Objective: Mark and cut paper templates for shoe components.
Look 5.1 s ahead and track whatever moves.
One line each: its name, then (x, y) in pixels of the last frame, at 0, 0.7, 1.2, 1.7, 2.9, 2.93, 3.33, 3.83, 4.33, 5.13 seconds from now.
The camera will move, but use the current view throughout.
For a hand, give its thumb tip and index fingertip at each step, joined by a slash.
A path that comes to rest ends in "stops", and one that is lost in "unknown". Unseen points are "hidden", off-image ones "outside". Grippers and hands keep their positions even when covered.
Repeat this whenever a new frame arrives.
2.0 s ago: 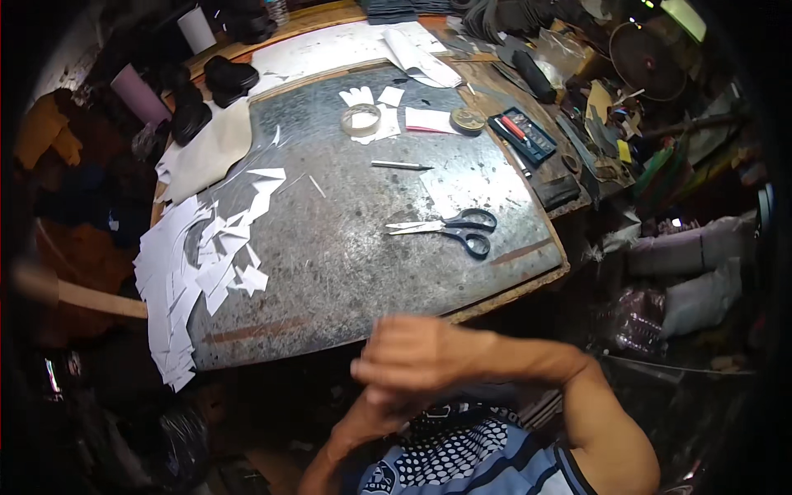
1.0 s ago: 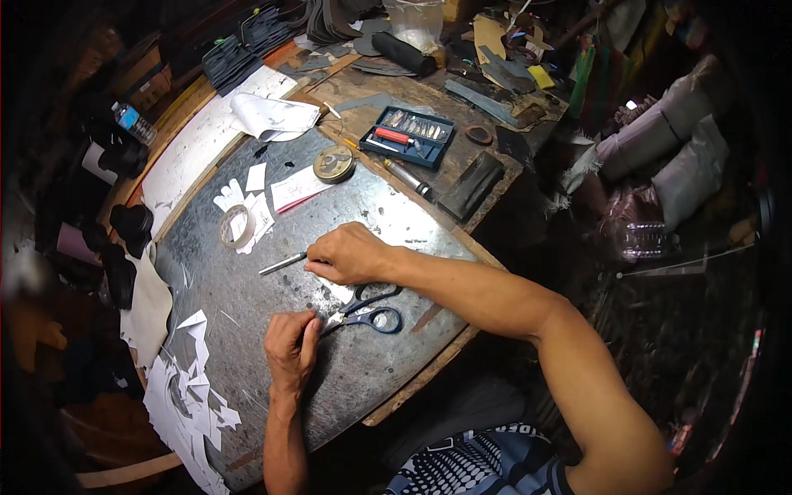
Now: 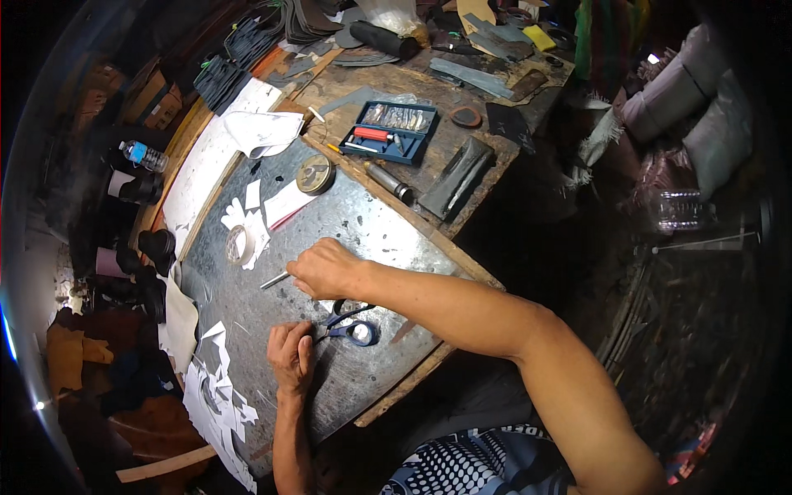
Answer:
black zippered pencil pouch: (384, 40) (384, 40) (384, 40) (384, 40) (384, 40) (384, 40) (384, 40) (384, 40) (383, 37) (321, 94)
blue craft knife kit case: (390, 131) (390, 131) (390, 131) (390, 131) (387, 113) (388, 111) (382, 119) stops
left hand: (306, 334)/(306, 325) (325, 337)/(318, 327) (333, 340)/(320, 328) (332, 337)/(319, 326) (334, 338)/(321, 328) (335, 338)/(322, 328) (336, 339)/(321, 329) (339, 344)/(324, 331) (337, 347)/(324, 333) (308, 328)/(293, 310)
right hand: (301, 282)/(303, 274) (303, 277)/(312, 269) (305, 277)/(315, 270) (310, 219)/(320, 215) (398, 136)/(405, 132) (397, 139)/(404, 136) (397, 116)/(406, 116) (416, 65)/(420, 62) (402, 42)/(414, 33) (389, 95)/(397, 93)

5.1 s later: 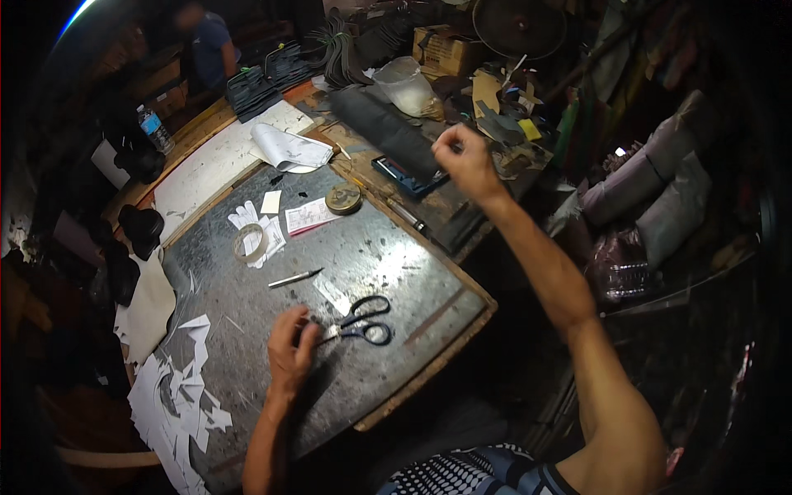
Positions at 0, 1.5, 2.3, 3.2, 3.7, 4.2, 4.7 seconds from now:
black zippered pencil pouch: (386, 131) (276, 446) (269, 429) (278, 432) (278, 429) (277, 427) (273, 407)
marker pen with black cap: hidden hidden hidden (282, 436) (282, 436) (284, 436) (271, 424)
left hand: (315, 329)/(301, 311) (259, 427)/(242, 414) (277, 430)/(230, 416) (276, 447)/(228, 424) (277, 445)/(232, 424) (274, 444)/(230, 425) (258, 420)/(220, 406)
right hand: (435, 148)/(439, 148) (297, 419)/(277, 410) (306, 447)/(282, 411) (306, 424)/(282, 419) (304, 441)/(297, 411) (302, 437)/(300, 417) (281, 428)/(281, 408)

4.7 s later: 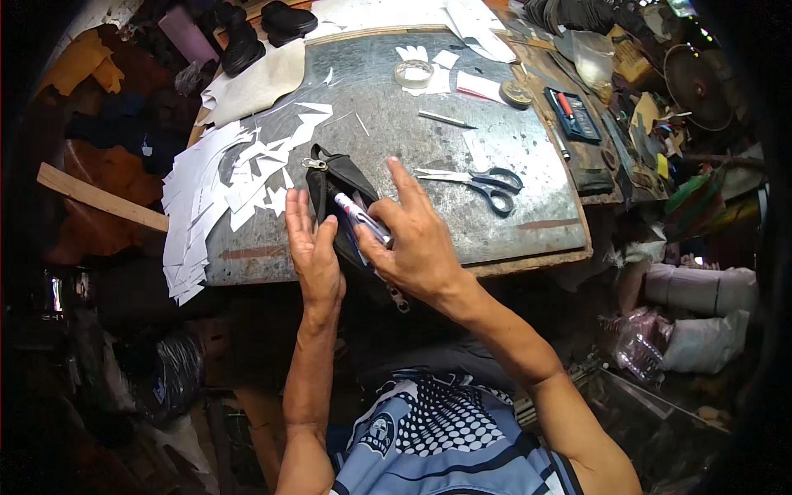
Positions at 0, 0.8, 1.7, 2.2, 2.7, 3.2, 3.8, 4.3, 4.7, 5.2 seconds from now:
black zippered pencil pouch: (351, 217) (365, 225) (365, 225) (365, 225) (365, 225) (365, 225) (365, 225) (367, 217) (384, 215) (384, 218)
marker pen with black cap: (363, 219) (343, 153) (332, 96) (332, 97) (344, 71) (336, 112) (375, 193) (401, 237) (412, 232) (427, 217)
left hand: (331, 219)/(293, 189) (334, 192)/(319, 167) (321, 150)/(310, 137) (321, 149)/(309, 131) (316, 143)/(306, 129) (314, 151)/(308, 132) (363, 254)/(347, 214) (360, 257)/(344, 244) (376, 227)/(372, 217) (369, 215)/(373, 203)
right hand: (363, 232)/(377, 213) (337, 178)/(331, 159) (322, 105)/(323, 108) (323, 106)/(326, 109) (328, 80)/(332, 84) (316, 127)/(320, 129) (400, 203)/(378, 194) (420, 242)/(402, 221) (429, 239)/(408, 217) (434, 229)/(415, 213)

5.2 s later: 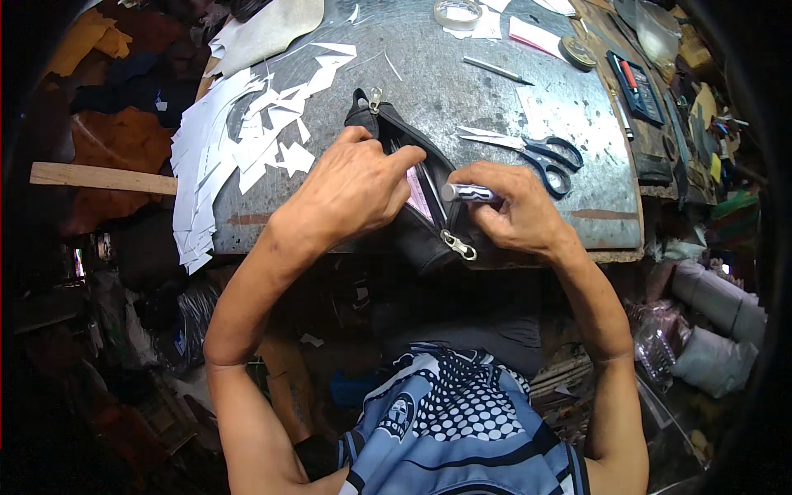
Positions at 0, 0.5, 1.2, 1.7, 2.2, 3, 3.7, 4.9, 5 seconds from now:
black zippered pencil pouch: (418, 183) (419, 195) (406, 182) (401, 198) stops
marker pen with black cap: (471, 193) (469, 184) (459, 183) (404, 334) (404, 295) (380, 327) (396, 314) (403, 275) (395, 281)
folded lined paper slip: hidden (432, 199) (335, 187) (345, 303) (370, 299) (364, 300) (357, 302) (375, 318) (375, 322)
left hand: (400, 181)/(405, 165) (413, 171)/(413, 168) (325, 208)/(323, 196) (344, 317)/(350, 318) (361, 303)/(363, 298) (341, 298)/(333, 276) (342, 298)/(344, 298) (338, 308)/(331, 286) (345, 310)/(336, 280)
right hand: (478, 206)/(456, 183) (475, 202)/(455, 183) (468, 202)/(447, 173) (384, 349)/(382, 304) (390, 321)/(392, 325) (403, 318)/(402, 315) (381, 329)/(387, 303) (388, 298)/(391, 303) (384, 302)/(387, 305)

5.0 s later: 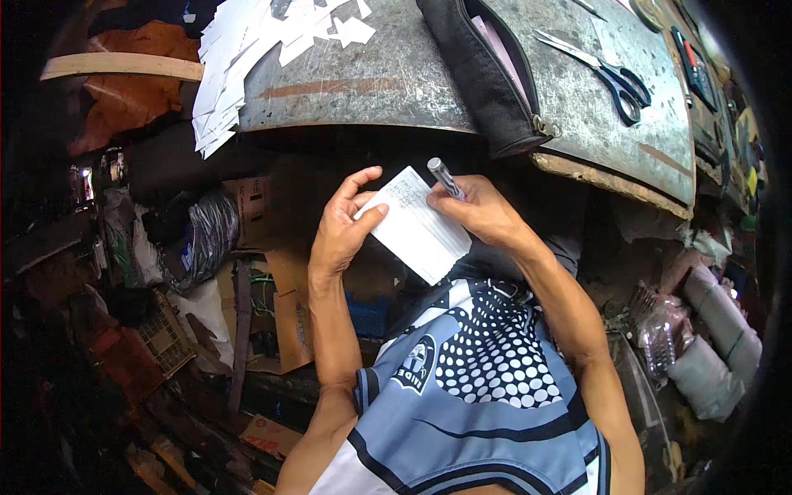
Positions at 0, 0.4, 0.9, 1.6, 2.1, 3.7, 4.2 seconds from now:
marker pen with black cap: (445, 179) (471, 181) (501, 173) (497, 174) (496, 174) (493, 170) (490, 165)
folded lined paper slip: (416, 224) (419, 203) (432, 198) stops
right hand: (432, 200)/(431, 207) (454, 200)/(457, 205) (473, 185)/(478, 186) (470, 186)/(472, 185) stops

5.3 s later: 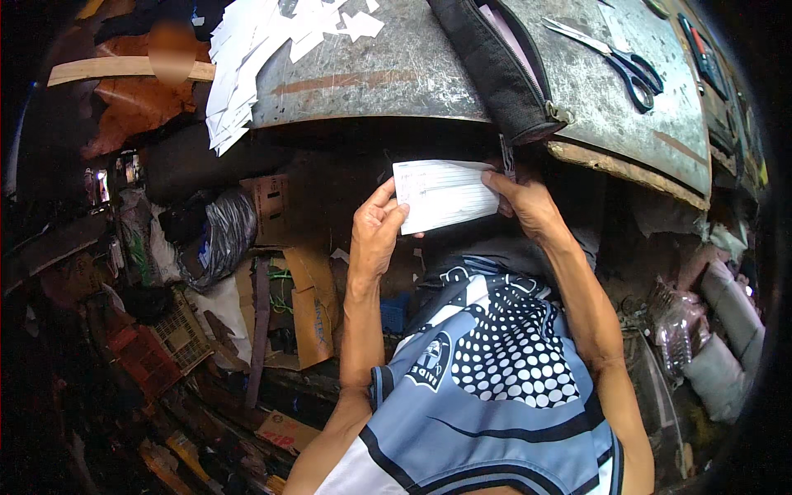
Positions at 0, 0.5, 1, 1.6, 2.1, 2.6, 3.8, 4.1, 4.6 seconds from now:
marker pen with black cap: (507, 157) (505, 162) (516, 168) (514, 168) (511, 169) (518, 184) (515, 187) (507, 180) (472, 193)
folded lined paper slip: (444, 194) (439, 193) (449, 204) (448, 201) (445, 195) (443, 204) (455, 229) (429, 197) (435, 198)
left hand: (408, 204)/(407, 175) (404, 202)/(404, 175) (400, 199)/(410, 201) (403, 197)/(409, 193) (406, 188)/(416, 195) (399, 216)/(414, 215) (448, 228)/(454, 202) (430, 198)/(430, 182) (432, 197)/(435, 185)
right hand: (485, 176)/(484, 176) (483, 186)/(490, 190) (493, 195)/(484, 188) (490, 189)/(483, 187) (488, 182)/(487, 189) (501, 210)/(486, 204) (490, 205)/(479, 209) (483, 188)/(480, 182) (456, 205)/(461, 206)

